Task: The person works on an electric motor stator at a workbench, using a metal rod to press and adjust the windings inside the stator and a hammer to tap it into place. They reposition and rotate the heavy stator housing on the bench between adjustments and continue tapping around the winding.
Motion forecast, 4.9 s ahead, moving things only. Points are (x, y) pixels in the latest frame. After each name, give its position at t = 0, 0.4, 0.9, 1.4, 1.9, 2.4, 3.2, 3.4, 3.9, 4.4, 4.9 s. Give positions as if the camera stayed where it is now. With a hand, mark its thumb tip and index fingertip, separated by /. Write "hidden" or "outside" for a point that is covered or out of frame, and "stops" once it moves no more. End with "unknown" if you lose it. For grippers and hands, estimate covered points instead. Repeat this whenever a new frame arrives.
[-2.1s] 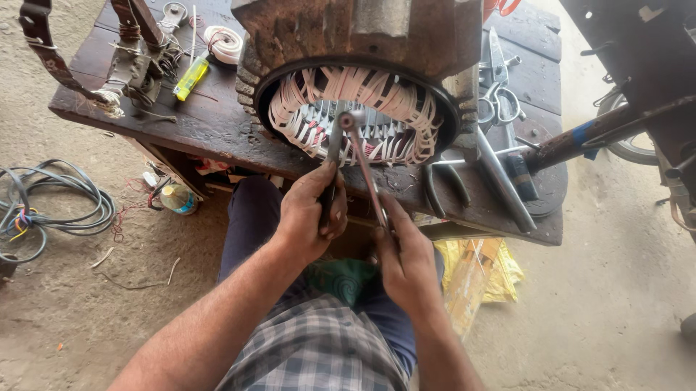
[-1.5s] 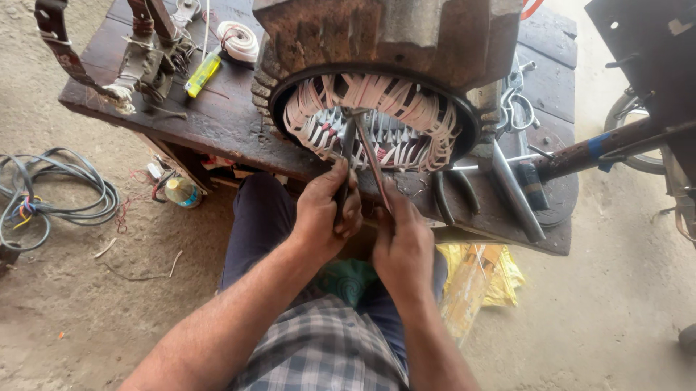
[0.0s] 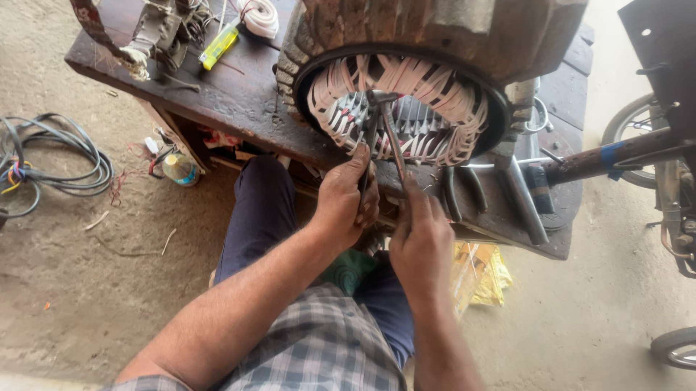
flat dark metal bar: (368, 147) (369, 139) (371, 141) (363, 145) (363, 142) (367, 150) (352, 149) (355, 137) (357, 133) (349, 139) (346, 148)
small metal-handled hammer: (396, 154) (417, 155) (422, 157) (414, 157) (393, 148) (405, 156) (381, 156) (400, 148) (415, 155) (399, 151) (378, 150)
left hand: (359, 148)/(367, 181) (359, 147)/(369, 184) (357, 151)/(368, 186) (349, 153)/(361, 187) (352, 144)/(359, 176) (350, 162)/(359, 195) (341, 154)/(350, 186) (344, 143)/(353, 175) (347, 143)/(356, 174) (336, 153)/(348, 184) (334, 160)/(345, 191)
right hand: (413, 204)/(415, 177) (417, 194)/(424, 164) (418, 194)/(430, 163) (411, 196)/(423, 169) (401, 190)/(405, 162) (403, 202)/(412, 174) (387, 202)/(391, 175) (391, 197)/(398, 170) (408, 193)/(418, 163) (395, 198)/(403, 171) (391, 196)/(392, 169)

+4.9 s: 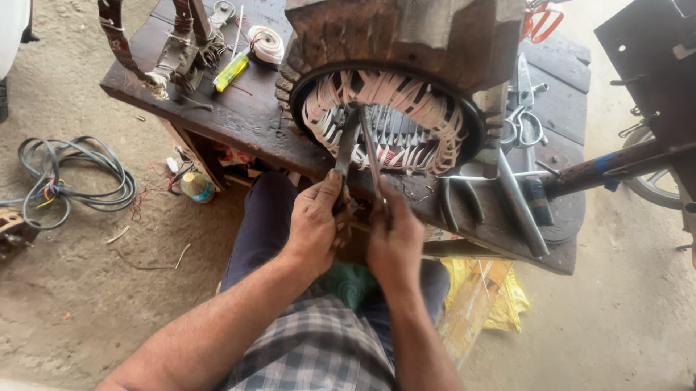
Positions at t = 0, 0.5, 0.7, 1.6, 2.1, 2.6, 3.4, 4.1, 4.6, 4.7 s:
flat dark metal bar: (343, 159) (348, 145) (352, 136) (340, 143) (352, 144) (343, 136) (338, 143) (336, 128) (329, 130) (330, 129)
small metal-handled hammer: (373, 161) (399, 160) (398, 156) (371, 165) (375, 159) (385, 156) (364, 153) (359, 144) stops
left hand: (331, 170)/(342, 199) (337, 150)/(348, 179) (342, 137)/(352, 166) (328, 144)/(335, 174) (340, 154)/(343, 185) (334, 140)/(344, 170) (325, 154)/(336, 186) (325, 132)/(334, 163) (322, 128)/(327, 159) (322, 127)/(327, 158)
right hand: (386, 204)/(387, 179) (394, 197)/(403, 169) (393, 184)/(401, 158) (363, 198)/(376, 165) (371, 199)/(380, 172) (380, 194)/(390, 166) (367, 194)/(374, 164) (360, 180)/(367, 156) (359, 180)/(365, 155) (358, 183)/(362, 162)

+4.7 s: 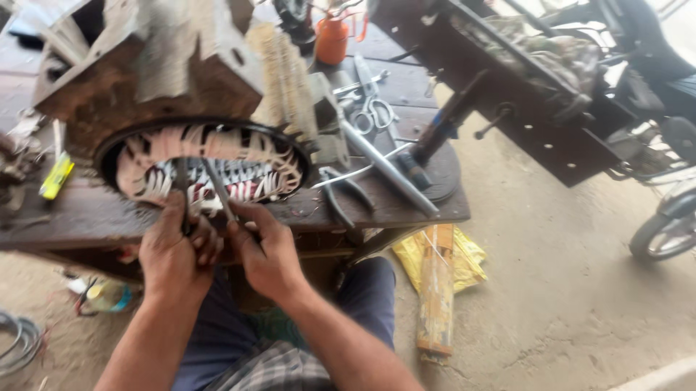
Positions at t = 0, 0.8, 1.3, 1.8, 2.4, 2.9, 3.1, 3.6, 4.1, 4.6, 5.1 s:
flat dark metal bar: (181, 189) (184, 202) (179, 196) (178, 196) (177, 189) (180, 203) (180, 202) (172, 202) (172, 187) (171, 171) (180, 166)
small metal-handled hammer: (221, 193) (238, 200) (226, 200) (220, 205) (232, 210) (232, 208) (234, 205) (238, 199) (221, 190) (208, 181) (233, 175)
left hand: (171, 191)/(191, 217) (179, 225)/(205, 249) (169, 214)/(197, 238) (167, 213)/(191, 239) (170, 208)/(189, 233) (176, 224)/(198, 247) (176, 224)/(198, 249) (165, 226)/(189, 251) (164, 201)/(186, 226) (160, 179)/(182, 204) (170, 175)/(193, 197)
right hand: (233, 227)/(230, 206) (237, 248)/(248, 207) (233, 249)/(233, 210) (228, 259)/(232, 217) (238, 265)/(246, 223) (235, 265)/(247, 224) (234, 263)/(246, 220) (234, 249)/(245, 207) (223, 236)/(228, 192) (216, 222)/(222, 181) (229, 216)/(244, 175)

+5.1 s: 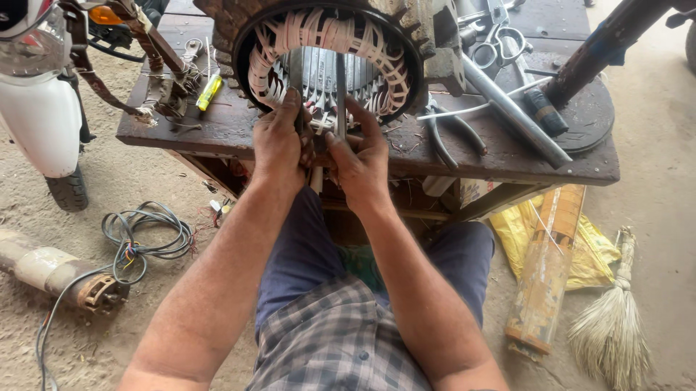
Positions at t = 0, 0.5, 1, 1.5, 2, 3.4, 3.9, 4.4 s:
flat dark metal bar: (296, 83) (297, 78) (288, 83) (291, 81) (290, 79) (288, 74) (280, 89) (282, 65)
small metal-handled hammer: (340, 96) (321, 90) (336, 98) (326, 99) (334, 96) (333, 95) (332, 102) (325, 93)
left hand: (287, 90)/(303, 114) (294, 92)/(309, 118) (284, 95)/(297, 122) (284, 90)/(297, 115) (285, 94)/(301, 118) (286, 87)/(297, 106) (274, 104)/(288, 131) (276, 77)/(288, 92)
right hand: (333, 135)/(350, 99) (323, 137)/(328, 102) (325, 140)/(342, 103) (317, 145)/(326, 104) (326, 140)/(338, 102) (324, 136)/(336, 97) (318, 149)/(337, 109) (318, 132)/(330, 93)

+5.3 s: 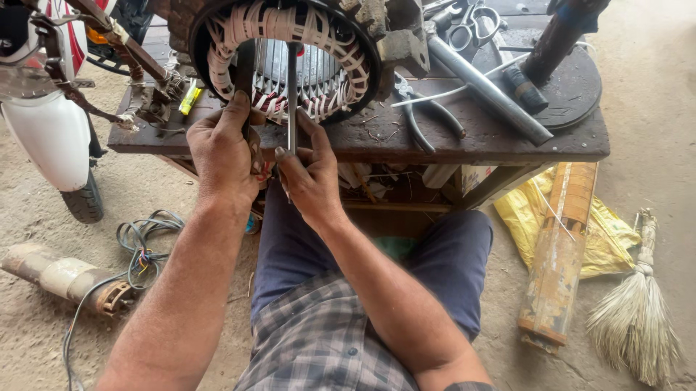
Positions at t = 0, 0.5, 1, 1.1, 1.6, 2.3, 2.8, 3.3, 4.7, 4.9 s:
flat dark metal bar: (244, 78) (241, 76) (243, 66) (246, 67) (245, 59) (241, 54) (241, 59) hidden (236, 84) (240, 77)
small metal-handled hammer: (291, 100) (297, 92) (290, 106) (286, 102) (290, 100) (273, 91) (296, 100) (300, 89) (293, 107) (301, 102)
left hand: (239, 91)/(255, 117) (236, 90)/(252, 115) (242, 83)/(250, 98) (241, 82)/(250, 96) (240, 77)/(251, 94) (240, 69)/(254, 90) (241, 70)/(255, 90) (268, 65)/(276, 69) (244, 93)/(254, 104) (248, 93)/(258, 104)
right hand: (283, 152)/(300, 113) (283, 141)/(291, 97) (282, 155)/(298, 113) (279, 155)/(295, 112) (282, 153)/(297, 109) (279, 137)/(289, 93) (287, 143)/(306, 100) (292, 147)/(309, 111) (275, 146)/(285, 101) (288, 136)/(306, 96)

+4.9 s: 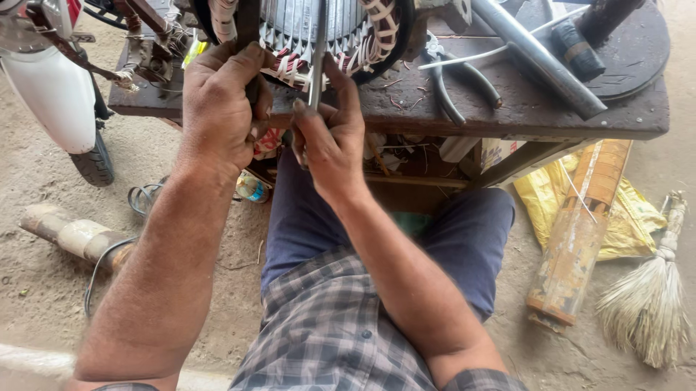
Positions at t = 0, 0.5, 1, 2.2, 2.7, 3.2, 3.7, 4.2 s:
flat dark metal bar: (248, 27) outside outside (250, 5) (251, 5) (249, 1) (241, 7) outside
small metal-handled hammer: (318, 60) (326, 43) (314, 49) (300, 41) (311, 53) (283, 54) (283, 54) (293, 40)
left hand: (257, 48)/(268, 62) (268, 7)/(283, 21) (264, 18)/(282, 30) (250, 27)/(260, 40) (251, 31)/(263, 48) (250, 28)/(259, 39) (239, 37)/(248, 49) (250, 7)/(250, 10)
right hand: (302, 100)/(323, 53) (312, 87)/(330, 37) (308, 100)/(321, 52) (290, 91)/(306, 40) (295, 97)/(312, 54) (281, 112)/(294, 63) (274, 114)/(288, 64) (288, 77)/(296, 27)

